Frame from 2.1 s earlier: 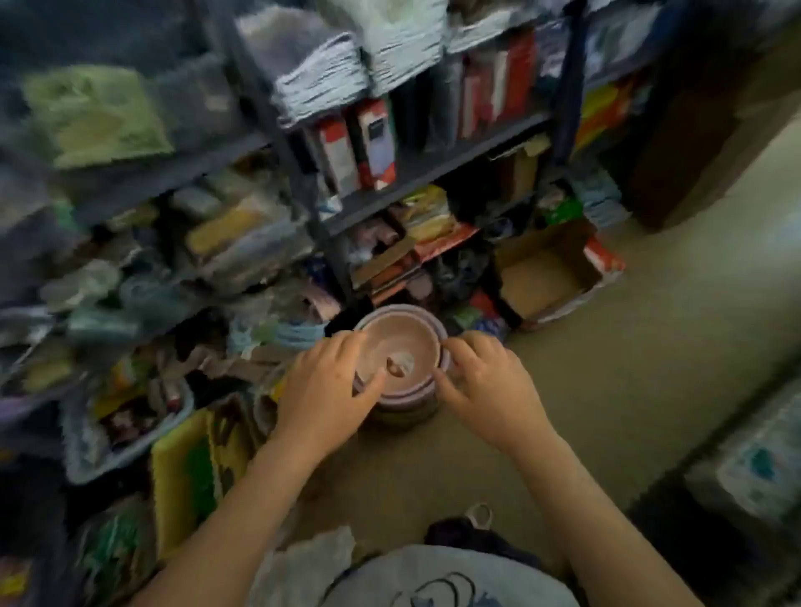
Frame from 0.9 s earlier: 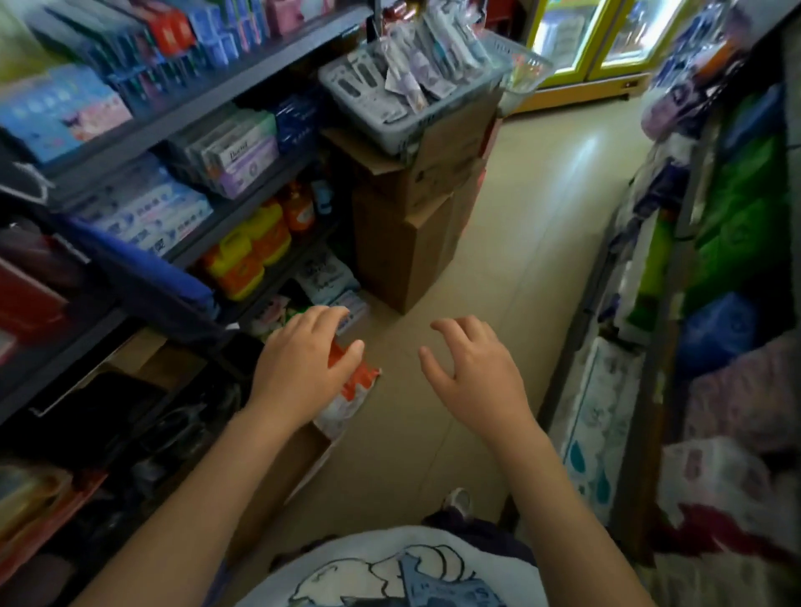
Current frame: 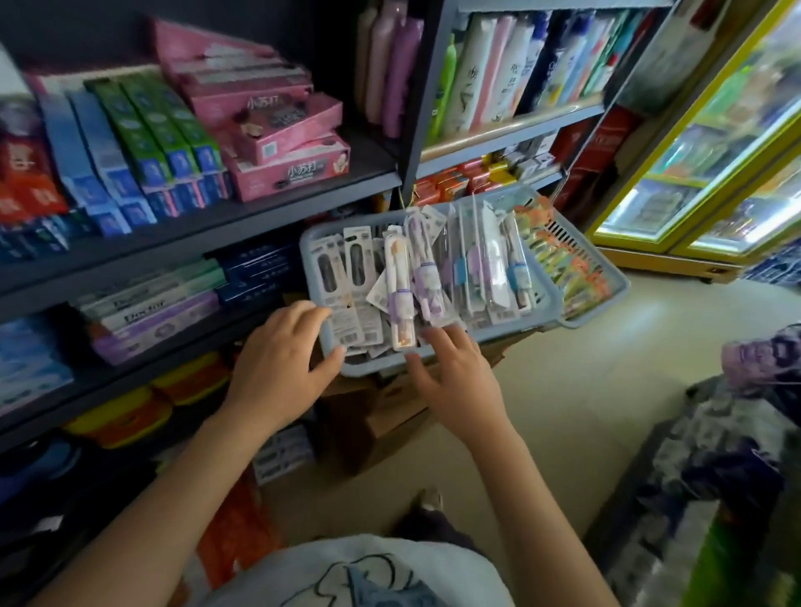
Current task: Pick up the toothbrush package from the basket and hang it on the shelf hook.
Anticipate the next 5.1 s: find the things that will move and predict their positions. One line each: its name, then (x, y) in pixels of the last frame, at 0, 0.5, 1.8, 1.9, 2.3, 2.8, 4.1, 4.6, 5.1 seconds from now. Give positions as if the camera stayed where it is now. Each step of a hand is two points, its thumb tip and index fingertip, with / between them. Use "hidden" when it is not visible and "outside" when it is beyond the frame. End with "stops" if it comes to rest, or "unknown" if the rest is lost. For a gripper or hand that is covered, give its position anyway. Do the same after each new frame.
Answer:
clear toothbrush case with blue label: (517, 260) (517, 260) (510, 255) (511, 255) (516, 253) (519, 258) (542, 244) (513, 214) (399, 188)
orange-bristled toothbrush case with white back: (496, 257) (496, 257) (491, 254) (492, 254) (496, 253) (499, 257) (519, 231) (496, 213) (353, 195)
dark-bristled toothbrush case with white back: hidden hidden hidden hidden hidden hidden (474, 251) (469, 225) (330, 226)
left hand: (343, 344)/(323, 319) (469, 250)/(441, 229) (480, 255)/(449, 229) (487, 257)/(451, 232) (485, 260)/(457, 239) (483, 250)/(449, 231) (485, 235)/(466, 219) (479, 182)/(481, 198) (341, 179)/(347, 190)
right hand: (408, 352)/(417, 328) (502, 233)/(522, 215) (488, 247)/(501, 237) (490, 246)/(503, 238) (497, 246)/(509, 235) (501, 244)/(512, 238) (521, 227)/(533, 216) (488, 200)/(488, 189) (366, 168)/(359, 154)

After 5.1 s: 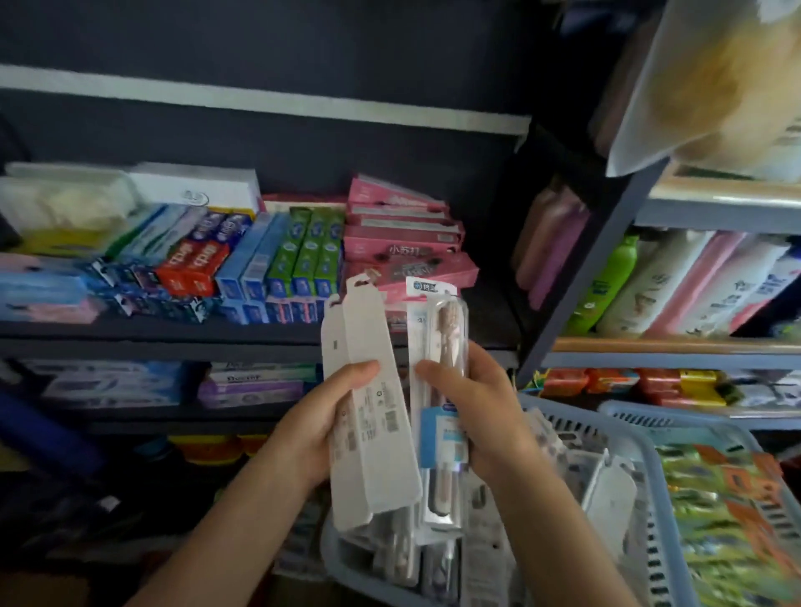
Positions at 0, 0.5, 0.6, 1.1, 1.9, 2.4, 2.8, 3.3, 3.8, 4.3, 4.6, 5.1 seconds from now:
clear toothbrush case with blue label: (444, 411) outside outside outside outside outside outside outside outside outside outside outside
orange-bristled toothbrush case with white back: (380, 398) (43, 286) outside outside outside outside outside outside outside outside outside outside
dark-bristled toothbrush case with white back: (343, 419) (69, 323) (32, 310) outside outside outside outside outside outside outside outside outside
left hand: (378, 375)/(392, 381) (98, 282)/(135, 276) (64, 266)/(102, 263) outside outside outside outside outside outside outside outside outside
right hand: (420, 369)/(421, 350) (140, 256)/(152, 245) (101, 238)/(115, 229) outside outside outside outside outside outside outside/(7, 83) outside outside

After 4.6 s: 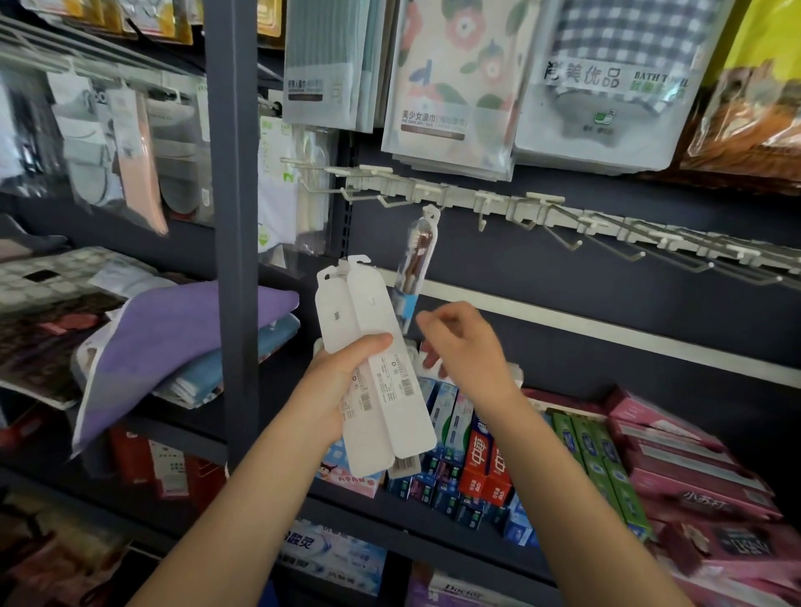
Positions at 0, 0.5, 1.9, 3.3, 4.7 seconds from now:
orange-bristled toothbrush case with white back: (390, 360) (427, 361) (446, 299) (432, 274) hidden
green toothbrush in pink package: hidden hidden hidden (440, 399) (473, 319)
clear toothbrush case with purple label: hidden hidden hidden (385, 411) (439, 308)
dark-bristled toothbrush case with white back: (350, 375) (358, 388) (360, 378) (352, 430) (384, 364)
left hand: (389, 341)/(385, 332) (392, 337)/(382, 339) (396, 331)/(388, 342) (384, 383)/(391, 396) (421, 338)/(415, 330)
right hand: (415, 314)/(427, 318) (426, 358)/(407, 354) (438, 283)/(436, 312) (439, 383)/(425, 407) (428, 327)/(431, 328)

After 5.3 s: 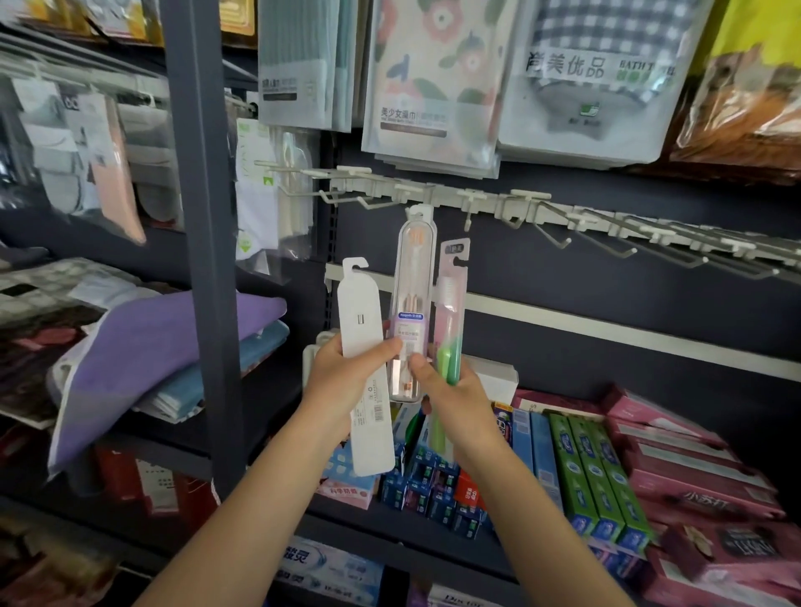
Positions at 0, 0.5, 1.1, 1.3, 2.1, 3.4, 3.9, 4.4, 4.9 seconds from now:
green toothbrush in pink package: (447, 340) (448, 336) (451, 328) (443, 339) (434, 389) (441, 349) (443, 372) (436, 368) (464, 367)
clear toothbrush case with purple label: (412, 307) (424, 304) (405, 302) (404, 298) (405, 285) hidden hidden hidden hidden
dark-bristled toothbrush case with white back: (367, 369) (391, 379) (362, 368) (364, 366) (363, 374) (393, 314) (397, 314) (400, 290) (409, 287)
left hand: (401, 342)/(392, 329) (418, 347)/(415, 338) (401, 342)/(386, 330) (400, 341)/(388, 330) (364, 321)/(384, 333) (392, 284)/(395, 278) (389, 356)/(389, 349) (388, 330)/(379, 324) (447, 401)/(446, 385)
right hand: (414, 352)/(411, 352) (428, 352)/(425, 327) (427, 330)/(412, 328) (420, 323)/(411, 326) (399, 380)/(394, 397) (395, 345)/(397, 337) (404, 359)/(403, 362) (408, 347)/(404, 358) (471, 372)/(454, 370)

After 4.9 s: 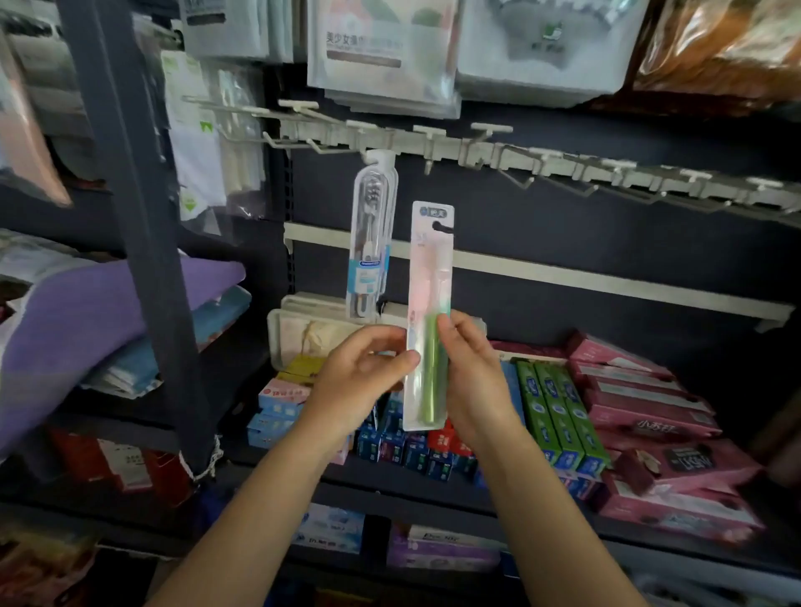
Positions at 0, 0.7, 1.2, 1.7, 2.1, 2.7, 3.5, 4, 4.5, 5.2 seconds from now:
green toothbrush in pink package: (429, 317) (514, 284) (521, 290) (565, 299) (586, 295) (561, 288) (577, 296) stops
left hand: (414, 352)/(412, 336) (495, 320)/(497, 302) (497, 319)/(507, 300) (539, 333)/(544, 314) (566, 312)/(570, 300) (533, 362)/(536, 362) (590, 503)/(587, 504) outside outside outside
right hand: (437, 321)/(420, 321) (515, 330)/(503, 324) (515, 331)/(499, 333) (555, 345)/(546, 340) (590, 326)/(573, 321) (553, 365)/(539, 375) (621, 523)/(623, 534) outside outside outside

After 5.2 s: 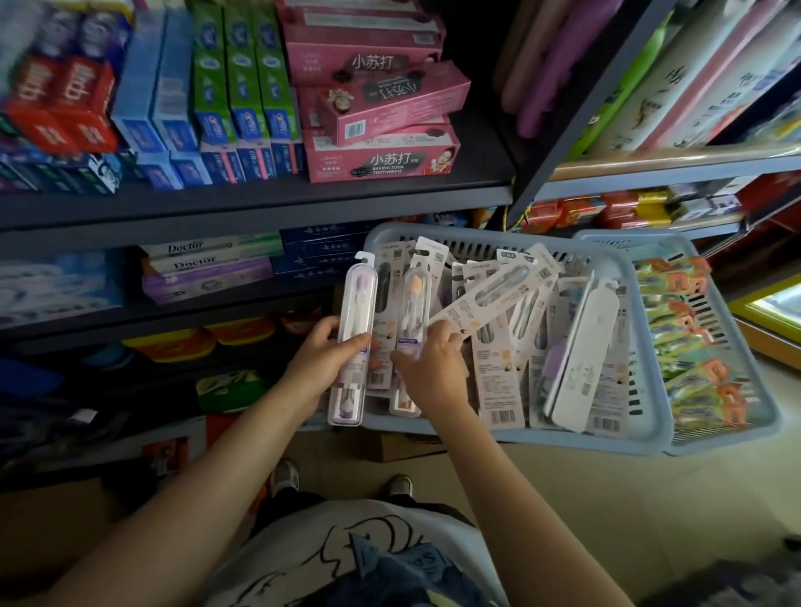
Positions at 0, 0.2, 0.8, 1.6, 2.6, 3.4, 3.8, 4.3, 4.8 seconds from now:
purple-bristled toothbrush case: (353, 342) (344, 342) (413, 336) (497, 330) (508, 334) hidden hidden hidden hidden
orange-bristled toothbrush case: (411, 338) (428, 343) (391, 336) (482, 343) (493, 341) (311, 228) outside hidden hidden
teal toothbrush case with purple label: hidden hidden hidden (540, 340) (548, 341) (368, 222) outside outside outside
teal toothbrush case with white back: (586, 357) (586, 357) (586, 357) (554, 347) (562, 352) (430, 215) outside outside hidden
left hand: (370, 333)/(361, 320) (361, 331)/(358, 318) (422, 334)/(415, 311) (497, 317)/(490, 319) (512, 318)/(509, 316) (367, 216)/(358, 196) outside unknown
right hand: (394, 348)/(429, 331) (414, 343)/(431, 353) (511, 334)/(506, 325) (527, 341)/(575, 332) (546, 343)/(593, 320) (364, 216)/(375, 190) outside unknown

